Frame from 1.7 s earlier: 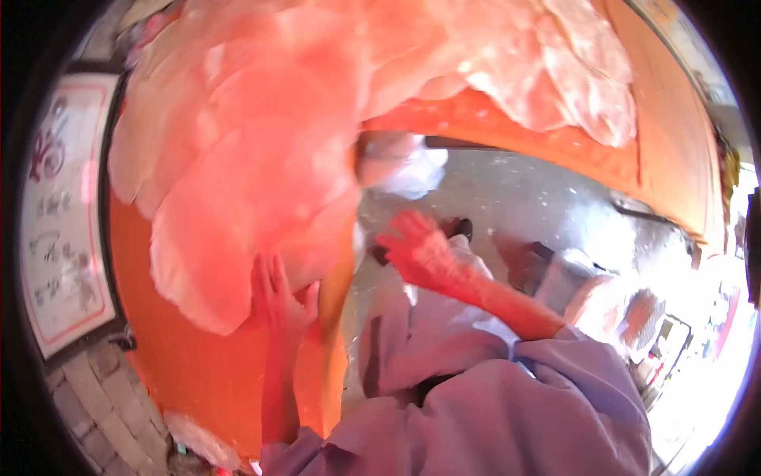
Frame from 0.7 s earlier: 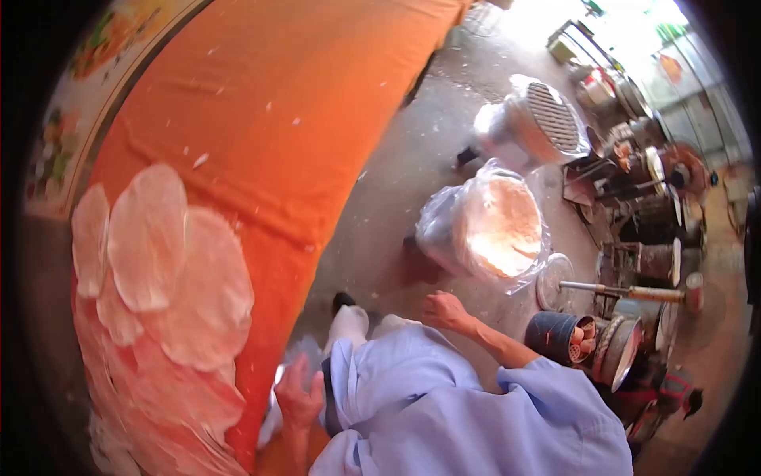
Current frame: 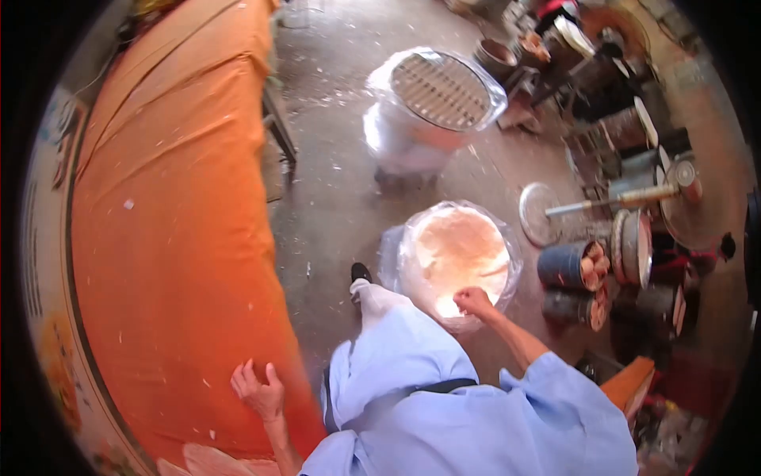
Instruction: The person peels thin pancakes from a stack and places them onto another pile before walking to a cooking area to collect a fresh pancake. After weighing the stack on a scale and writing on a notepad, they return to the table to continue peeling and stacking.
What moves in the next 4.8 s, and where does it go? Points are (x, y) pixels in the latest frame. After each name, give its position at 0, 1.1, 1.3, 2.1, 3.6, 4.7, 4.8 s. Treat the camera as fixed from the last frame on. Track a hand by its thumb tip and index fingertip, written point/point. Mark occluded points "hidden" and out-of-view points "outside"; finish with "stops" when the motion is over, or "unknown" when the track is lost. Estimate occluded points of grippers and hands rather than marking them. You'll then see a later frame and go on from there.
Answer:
left hand: (262, 370)/(247, 362) (286, 13)/(288, 8) outside outside outside (566, 13)/(568, 24) (567, 15)/(569, 25)
right hand: (456, 300)/(457, 303) (408, 87)/(424, 81) (404, 89)/(422, 81) (401, 46)/(406, 57) (508, 13)/(506, 15) (574, 25)/(572, 24) (570, 28)/(568, 28)

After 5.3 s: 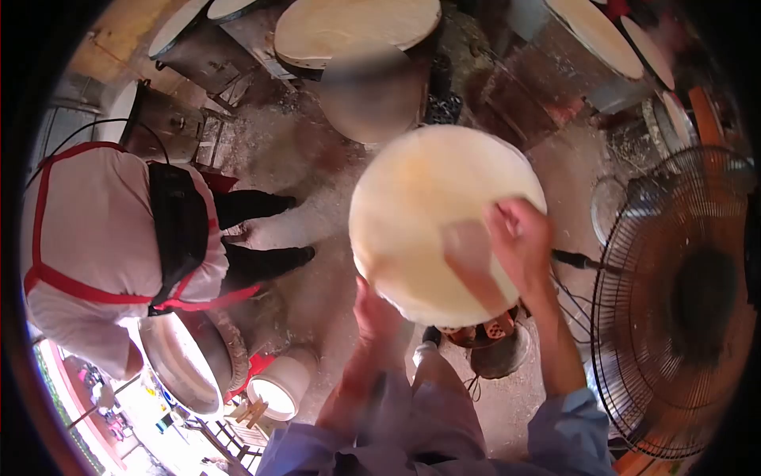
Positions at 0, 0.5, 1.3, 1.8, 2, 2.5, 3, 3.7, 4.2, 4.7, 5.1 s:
single thin pancake with browned center: (357, 26) (341, 22) (326, 10) outside outside (286, 28) (445, 192) (447, 228) stops
right hand: (489, 210)/(495, 211) (329, 53)/(333, 48) (338, 0)/outside outside unknown

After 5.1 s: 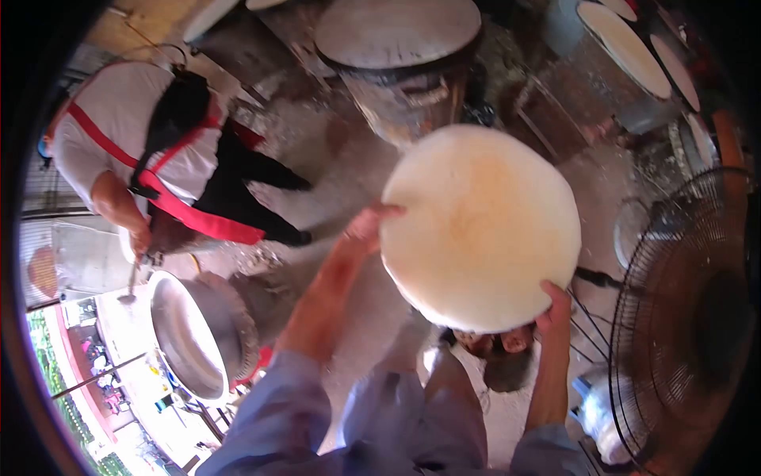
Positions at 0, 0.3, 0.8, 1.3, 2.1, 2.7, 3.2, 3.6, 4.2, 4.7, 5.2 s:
stack of thin round pancakes: (480, 231) (463, 247) (355, 405) (299, 472) (220, 471) (223, 460) stops
single thin pancake with browned center: (480, 228) (462, 245) (353, 407) (297, 473) (218, 472) (221, 461) stops
left hand: (401, 208)/(414, 201) (360, 279)/(374, 253) (320, 466)/(315, 452) outside outside outside outside outside outside stops
right hand: (547, 285)/(542, 269) (550, 304)/(546, 274) (391, 425)/(385, 400) outside/(278, 470) (193, 469)/(196, 465) (224, 439)/(232, 435) (255, 469)/(258, 465) (186, 426)/(185, 425) (183, 419)/(181, 416) (189, 416)/(188, 414) (190, 415)/(188, 415)

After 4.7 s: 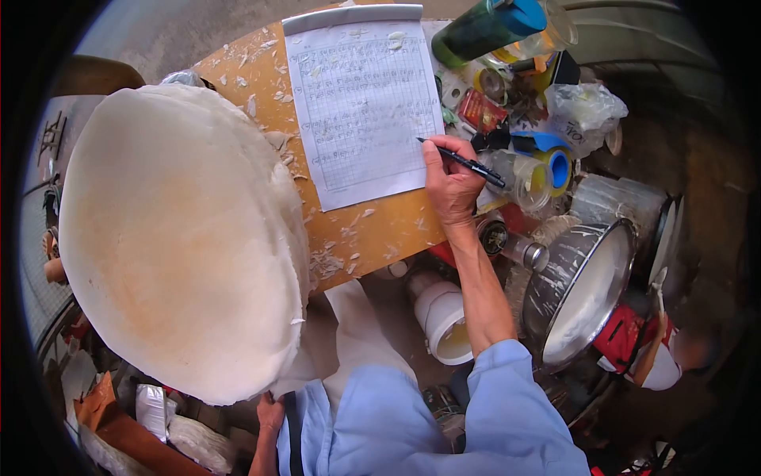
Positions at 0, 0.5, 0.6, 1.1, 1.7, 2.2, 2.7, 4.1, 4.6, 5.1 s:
stack of thin round pancakes: (184, 244) (184, 244) (184, 244) (184, 244) (184, 244) (184, 244) (184, 244) outside outside outside
single thin pancake with browned center: (177, 244) (177, 244) (177, 244) (177, 244) (177, 244) (177, 244) (177, 244) outside outside outside
black pen: (461, 162) (457, 165) (458, 165) (459, 164) (462, 163) (478, 158) (385, 68) (385, 68) hidden hidden
left hand: (281, 396)/(269, 389) (286, 396)/(273, 389) (285, 395)/(272, 388) (284, 396)/(271, 387) (286, 395)/(272, 388) (285, 394)/(271, 386) (136, 348)/(143, 325) outside outside outside
right hand: (426, 146)/(434, 144) (422, 147)/(430, 145) (423, 148)/(430, 147) (423, 146)/(432, 144) (427, 145)/(435, 142) (441, 141)/(449, 142) (359, 95)/(384, 64) outside outside outside

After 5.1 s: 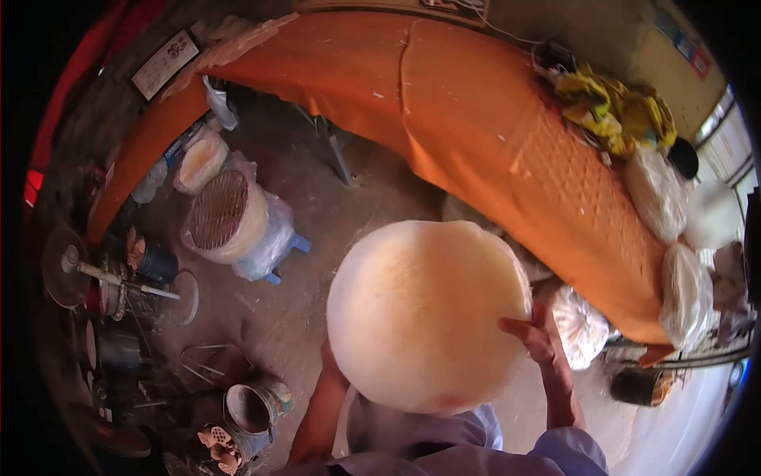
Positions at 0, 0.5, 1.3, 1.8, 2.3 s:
stack of thin round pancakes: (429, 318) (371, 147) (373, 61) (379, 65) (379, 65)
single thin pancake with browned center: (428, 317) (359, 129) (369, 45) (374, 46) (379, 46)
left hand: (350, 326)/(358, 314) (307, 141)/(314, 136) (329, 35)/(340, 41) (353, 66)/(361, 56) (359, 58)/(368, 53)
right hand: (506, 324)/(501, 307) (406, 107)/(409, 110) (408, 43)/(412, 51) (388, 68)/(387, 72) (382, 55)/(383, 63)

